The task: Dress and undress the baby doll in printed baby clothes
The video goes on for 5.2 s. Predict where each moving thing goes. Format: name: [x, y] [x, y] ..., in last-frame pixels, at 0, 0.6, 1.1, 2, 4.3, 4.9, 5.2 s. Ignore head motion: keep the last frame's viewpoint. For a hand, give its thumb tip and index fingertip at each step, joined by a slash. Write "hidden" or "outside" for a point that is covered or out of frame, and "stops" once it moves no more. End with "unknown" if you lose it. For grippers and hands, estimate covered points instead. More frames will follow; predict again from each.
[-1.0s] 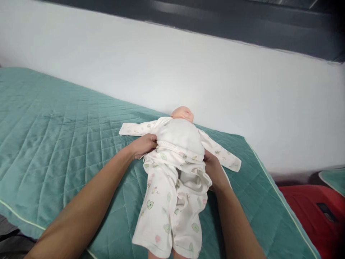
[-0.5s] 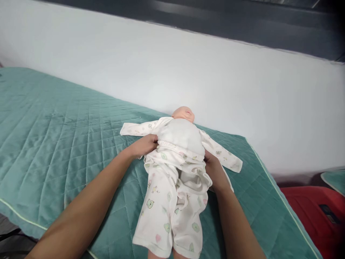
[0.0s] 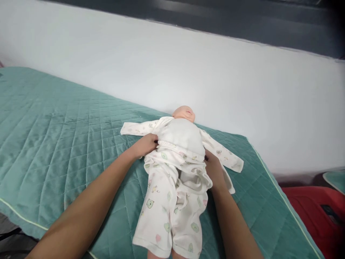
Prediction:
printed white baby pants: [175, 193] [174, 193] [172, 195] [174, 180] [175, 183] stops
left hand: [157, 148]/[158, 150] [157, 140]/[159, 137] [168, 154]/[166, 149] [173, 128]/[166, 131] [158, 138]/[162, 141] [159, 141]/[164, 142] [159, 145]/[168, 140]
right hand: [196, 156]/[193, 155] [209, 152]/[207, 149] [188, 165]/[196, 162] [199, 135]/[200, 142] [196, 149]/[192, 142] [196, 151]/[192, 149] [195, 151]/[190, 142]

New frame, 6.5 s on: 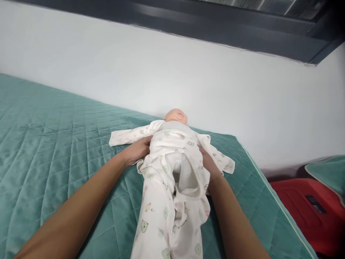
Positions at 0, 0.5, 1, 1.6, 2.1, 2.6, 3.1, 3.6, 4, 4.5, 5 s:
printed white baby pants: [172, 191] [169, 191] [169, 189] [169, 191] [168, 193] [170, 182] [170, 183] [169, 180] [167, 184] [166, 182] [167, 190]
left hand: [155, 153]/[166, 142] [151, 148]/[159, 146] [152, 136]/[154, 131] [160, 136]/[161, 139] [159, 131]/[159, 135] [163, 128]/[162, 132] [164, 129]/[159, 134] [159, 123]/[158, 125] [160, 127]/[162, 126] [148, 147]/[154, 136] [129, 192]/[135, 183]
right hand: [187, 149]/[183, 149] [186, 152]/[185, 148] [190, 152]/[188, 149] [186, 144]/[190, 142] [182, 141]/[188, 148] [184, 130]/[187, 139] [183, 134]/[180, 138] [182, 126]/[188, 135] [184, 128]/[183, 131] [194, 152]/[190, 140] [195, 241]/[203, 206]

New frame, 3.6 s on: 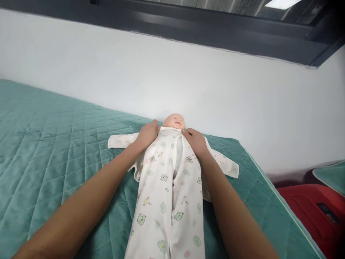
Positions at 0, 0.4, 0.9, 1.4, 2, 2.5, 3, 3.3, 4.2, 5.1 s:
printed white baby pants: [170, 187] [168, 191] [167, 189] [168, 199] [174, 200] [172, 227] [169, 222] [171, 207] [166, 228] [172, 203]
baby doll: [172, 153] [172, 153] [172, 153] [172, 153] [172, 153] [172, 153] [172, 153] [172, 153] [172, 153] [173, 159]
left hand: [159, 127]/[158, 129] [160, 131]/[162, 130] [148, 151]/[154, 140] [126, 201]/[134, 191] outside outside outside outside outside unknown
right hand: [183, 130]/[189, 139] [185, 132]/[184, 135] [195, 157]/[191, 145] outside/[208, 217] outside outside outside outside outside [194, 199]/[187, 194]

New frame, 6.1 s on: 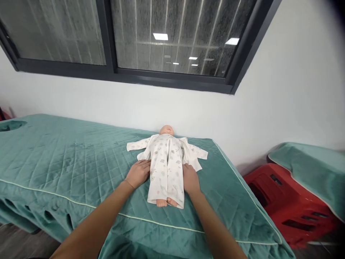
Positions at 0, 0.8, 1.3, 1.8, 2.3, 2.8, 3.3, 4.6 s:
printed white baby shirt: [188, 153] [182, 154] [182, 153] [180, 149] [167, 151] [165, 151] [164, 149] [167, 148]
left hand: [150, 168]/[155, 167] [142, 153]/[139, 153] [126, 148]/[126, 150] [133, 149]/[133, 150] [133, 149]/[134, 150] [136, 150]/[136, 153] [135, 149]/[135, 152] [166, 133]/[169, 132]
right hand: [180, 169]/[180, 172] [192, 160]/[195, 159] [200, 158]/[205, 163] [191, 147]/[193, 148] [176, 149]/[175, 149] [170, 136]/[173, 140] [167, 135]/[167, 138] [172, 135]/[169, 134]

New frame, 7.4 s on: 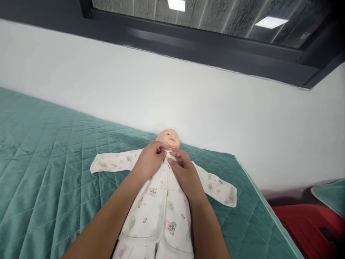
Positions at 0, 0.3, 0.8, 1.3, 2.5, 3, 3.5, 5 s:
left hand: [163, 152]/[169, 149] [164, 150]/[171, 151] [166, 151]/[173, 151] [162, 150]/[172, 152] [167, 150]/[169, 153] [161, 165]/[165, 163] [161, 169]/[162, 167] [163, 170]/[165, 169]
right hand: [171, 158]/[170, 155] [171, 159]/[169, 154] [175, 154]/[171, 156] [173, 156]/[166, 154] [175, 156]/[170, 154] [164, 184]/[169, 167] [163, 176]/[167, 169] [171, 169]/[167, 167]

